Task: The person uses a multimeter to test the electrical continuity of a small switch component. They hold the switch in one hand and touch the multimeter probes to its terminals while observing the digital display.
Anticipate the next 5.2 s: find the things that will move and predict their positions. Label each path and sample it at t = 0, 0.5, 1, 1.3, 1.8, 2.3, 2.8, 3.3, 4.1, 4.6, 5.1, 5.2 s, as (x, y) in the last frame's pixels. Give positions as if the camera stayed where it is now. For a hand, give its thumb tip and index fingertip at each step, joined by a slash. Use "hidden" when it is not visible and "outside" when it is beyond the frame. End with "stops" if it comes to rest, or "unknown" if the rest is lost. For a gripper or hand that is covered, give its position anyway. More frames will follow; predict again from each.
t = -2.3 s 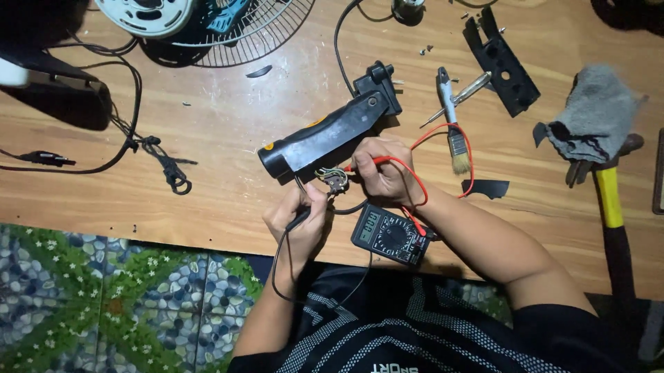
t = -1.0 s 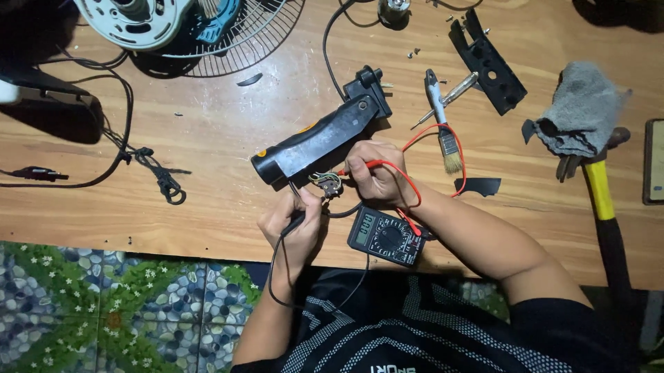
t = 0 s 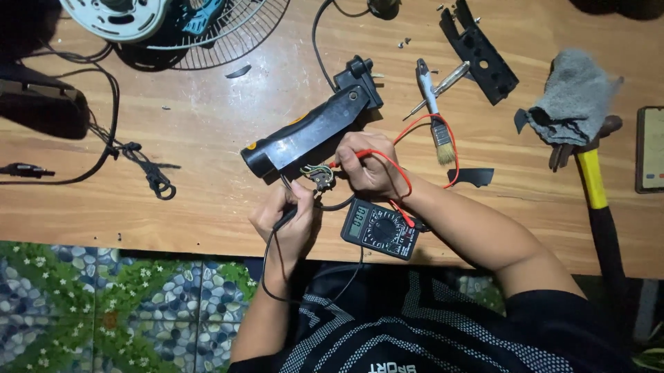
small rotary switch with wires: (322, 178) (318, 179) (316, 186) (315, 186) (310, 193) (314, 190) (315, 190) (319, 191) (317, 201) stops
left hand: (294, 181)/(298, 213) (292, 181)/(297, 212) (291, 182)/(297, 217) (292, 188)/(289, 220) (286, 191)/(281, 227) (292, 189)/(287, 221) (295, 188)/(291, 222) (299, 189)/(293, 222) (299, 198)/(295, 229) stops
right hand: (340, 144)/(341, 165) (339, 145)/(339, 165) (339, 146)/(339, 168) (343, 151)/(344, 166) (340, 152)/(341, 167) (342, 150)/(337, 166) (340, 149)/(338, 166) (343, 154)/(340, 165) (343, 160)/(339, 170) stops

